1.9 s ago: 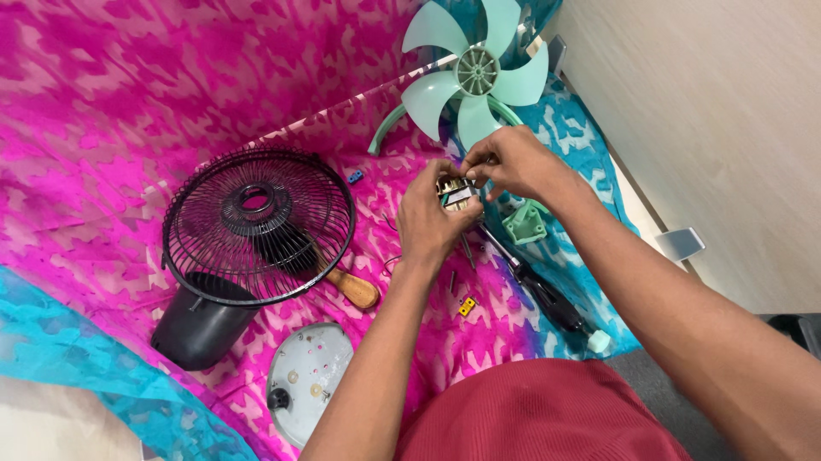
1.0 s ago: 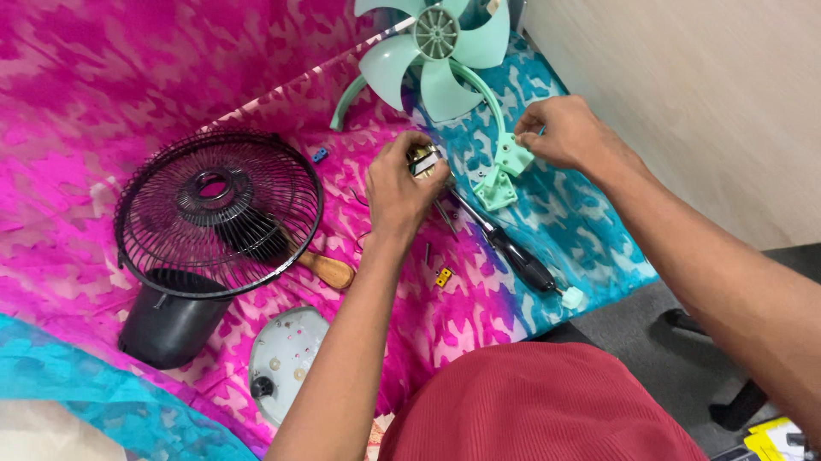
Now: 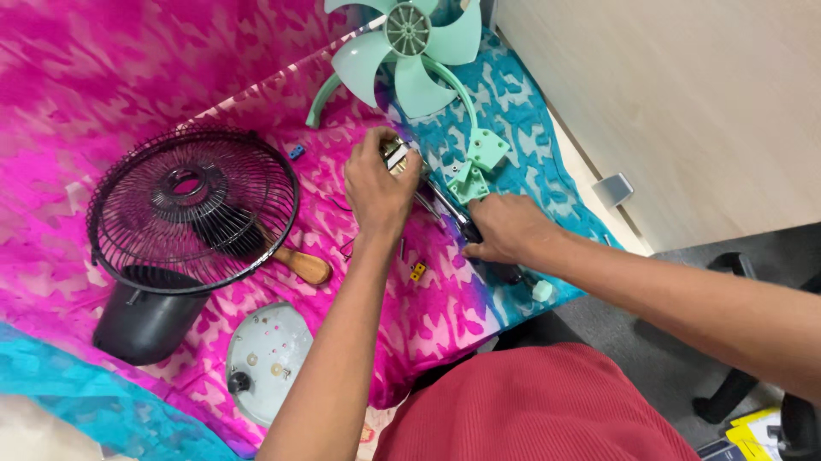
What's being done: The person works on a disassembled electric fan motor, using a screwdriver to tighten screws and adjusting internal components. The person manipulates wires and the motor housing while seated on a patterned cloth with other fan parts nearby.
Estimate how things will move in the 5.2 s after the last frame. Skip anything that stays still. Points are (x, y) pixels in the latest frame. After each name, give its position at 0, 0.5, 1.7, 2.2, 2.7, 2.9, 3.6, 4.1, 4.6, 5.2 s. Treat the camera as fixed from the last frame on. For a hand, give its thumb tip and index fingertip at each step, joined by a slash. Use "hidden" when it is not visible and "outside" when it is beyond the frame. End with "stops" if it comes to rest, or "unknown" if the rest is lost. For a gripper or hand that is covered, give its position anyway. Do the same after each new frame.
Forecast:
black-handled screwdriver: (467, 228) (471, 195) (458, 201) (460, 183) (466, 177) (470, 173) (469, 166) (472, 166) (470, 167) (475, 161)
left hand: (412, 151)/(391, 135) (407, 146)/(387, 134) (403, 142)/(388, 137) (396, 136)/(382, 135) (393, 134)/(379, 136) (394, 133)/(379, 135) (425, 158)/(377, 132) (414, 155)/(380, 140) stops
right hand: (466, 253)/(487, 222) (477, 215)/(497, 205) (466, 222)/(480, 210) (474, 215)/(488, 184) (477, 190)/(476, 195) (477, 198)/(481, 187) (485, 191)/(491, 169) (486, 188)/(488, 170) (482, 189)/(489, 178) (492, 169)/(498, 168)

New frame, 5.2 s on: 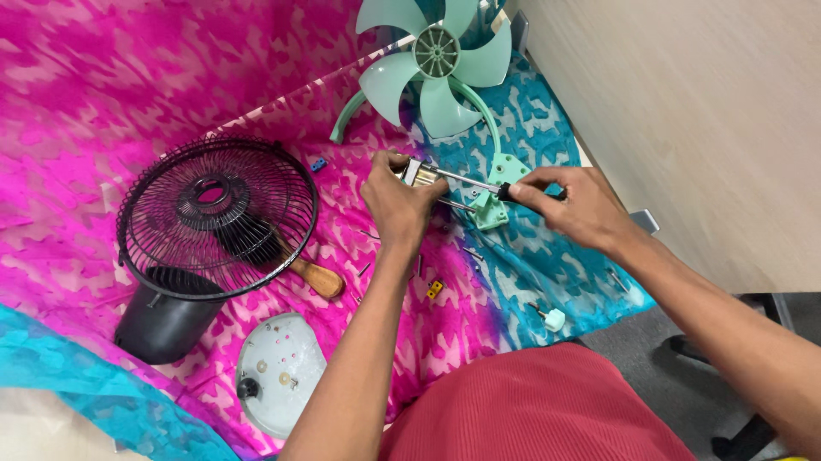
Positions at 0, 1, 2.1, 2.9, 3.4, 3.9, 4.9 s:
black-handled screwdriver: (502, 191) (503, 189) (499, 187) (495, 175) (498, 156) (497, 157) (487, 145)
left hand: (442, 178)/(405, 161) (440, 177)/(403, 159) (440, 172)/(401, 159) (432, 171)/(396, 161) (432, 170)/(391, 160) stops
right hand: (517, 196)/(523, 194) (535, 220)/(529, 189) (543, 222)/(547, 187) (548, 201)/(546, 172) (571, 154)/(572, 140) (569, 142)/(562, 151) (551, 120)/(558, 150)

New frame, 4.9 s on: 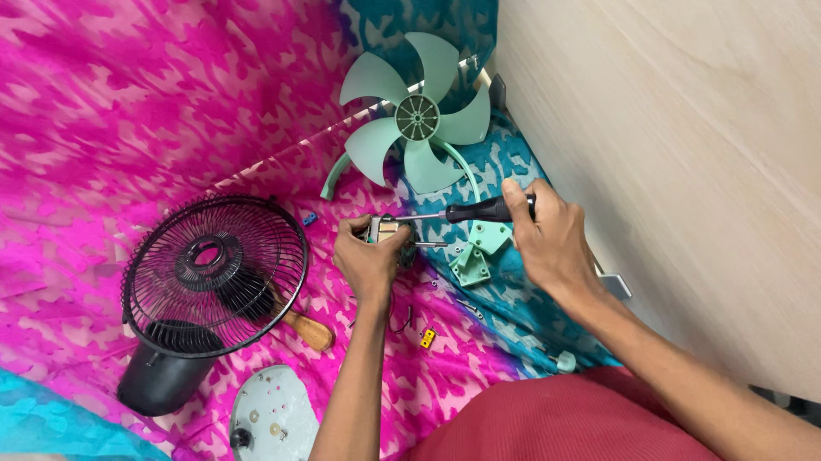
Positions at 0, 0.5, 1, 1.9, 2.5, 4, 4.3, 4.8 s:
left hand: (405, 228)/(367, 220) (405, 229)/(368, 223) (405, 230)/(365, 222) (400, 226)/(368, 227) (400, 225)/(370, 227) (412, 239)/(351, 218) (406, 241)/(369, 236) (409, 241)/(349, 208)
right hand: (507, 193)/(519, 216) (503, 211)/(502, 208) (505, 209)/(505, 213) (502, 215)/(510, 209) (507, 191)/(511, 204) (502, 201)/(495, 209) (501, 202)/(494, 208) (504, 205)/(502, 207)

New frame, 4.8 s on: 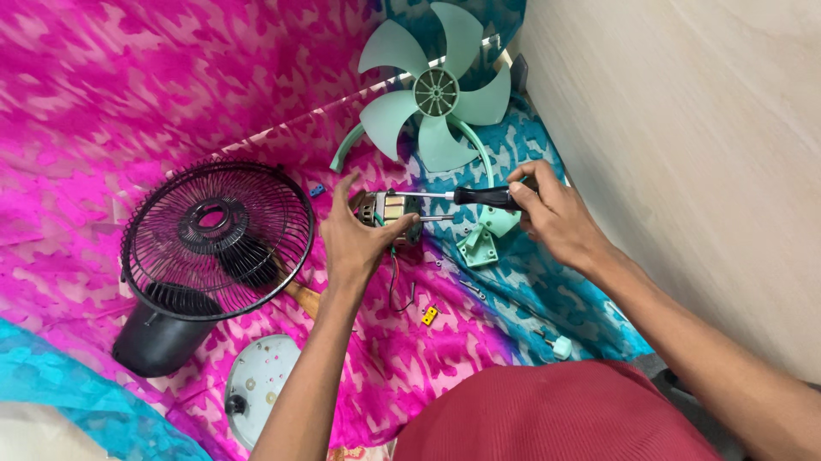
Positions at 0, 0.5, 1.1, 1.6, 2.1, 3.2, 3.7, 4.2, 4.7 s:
left hand: (414, 215)/(355, 177) (417, 211)/(370, 183) (408, 217)/(373, 201) (407, 216)/(368, 211) (407, 214)/(366, 189) stops
right hand: (514, 185)/(512, 187) (519, 159)/(520, 174) (511, 158)/(520, 152) (510, 161)/(517, 149) (509, 156)/(518, 152) (497, 205)/(484, 181) (498, 203)/(481, 178) (493, 204)/(482, 181) (498, 209)/(483, 173)

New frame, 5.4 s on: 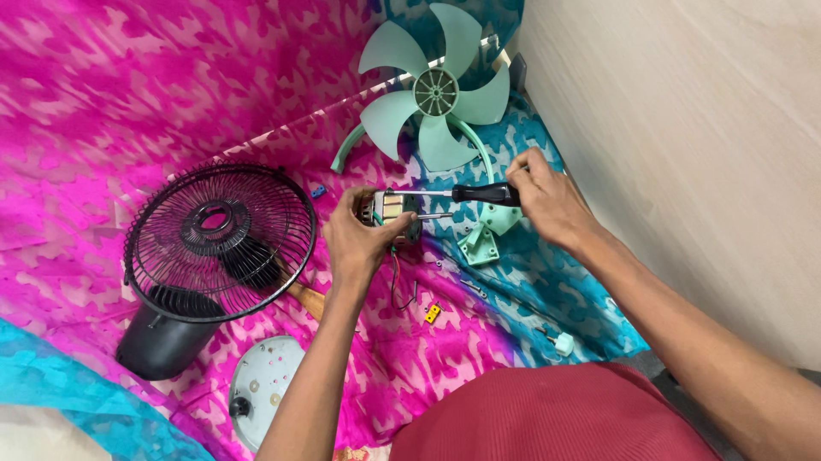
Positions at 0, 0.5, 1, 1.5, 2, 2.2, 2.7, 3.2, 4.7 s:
black-handled screwdriver: (458, 193) (456, 190) (454, 183) (454, 182) (456, 163) (455, 169) (455, 185) (459, 179) (458, 176)
left hand: (408, 215)/(370, 193) (409, 215)/(368, 194) (408, 217)/(354, 180) (403, 215)/(370, 190) (410, 214)/(374, 186) (408, 212)/(373, 185) (411, 214)/(371, 189) (410, 214)/(371, 191) (411, 213)/(366, 183)
right hand: (511, 172)/(514, 182) (512, 157)/(516, 180) (509, 149)/(516, 184) (502, 173)/(502, 184) (499, 133)/(511, 157) (502, 144)/(504, 161) (506, 184)/(502, 169) (514, 151)/(508, 160) (514, 164)/(509, 155)

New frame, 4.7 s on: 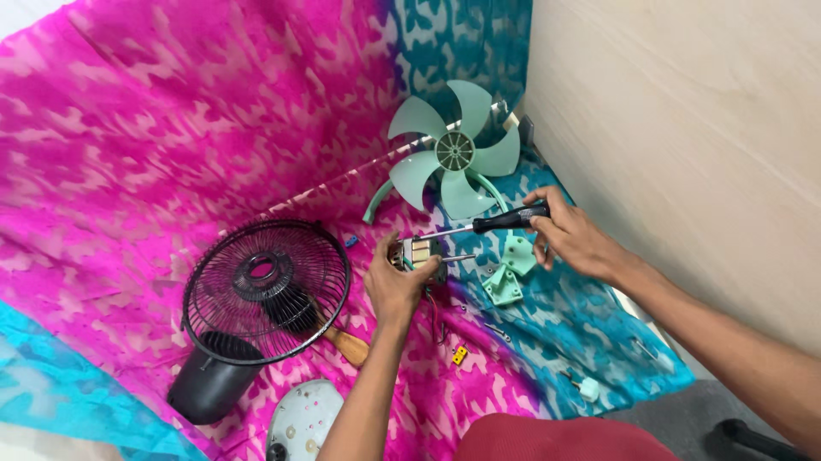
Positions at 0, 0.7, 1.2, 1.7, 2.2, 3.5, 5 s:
small metal fan motor: (418, 254) (416, 257) (411, 261) (406, 264) stops
black-handled screwdriver: (478, 225) (475, 232) (473, 239) (463, 241) (460, 233) (463, 243) (465, 243)
right hand: (530, 213)/(525, 205) (517, 217)/(534, 201) (509, 230)/(500, 230) (507, 234)/(509, 226) (505, 229)/(497, 215) (495, 247)/(497, 226) (494, 249)/(483, 230)

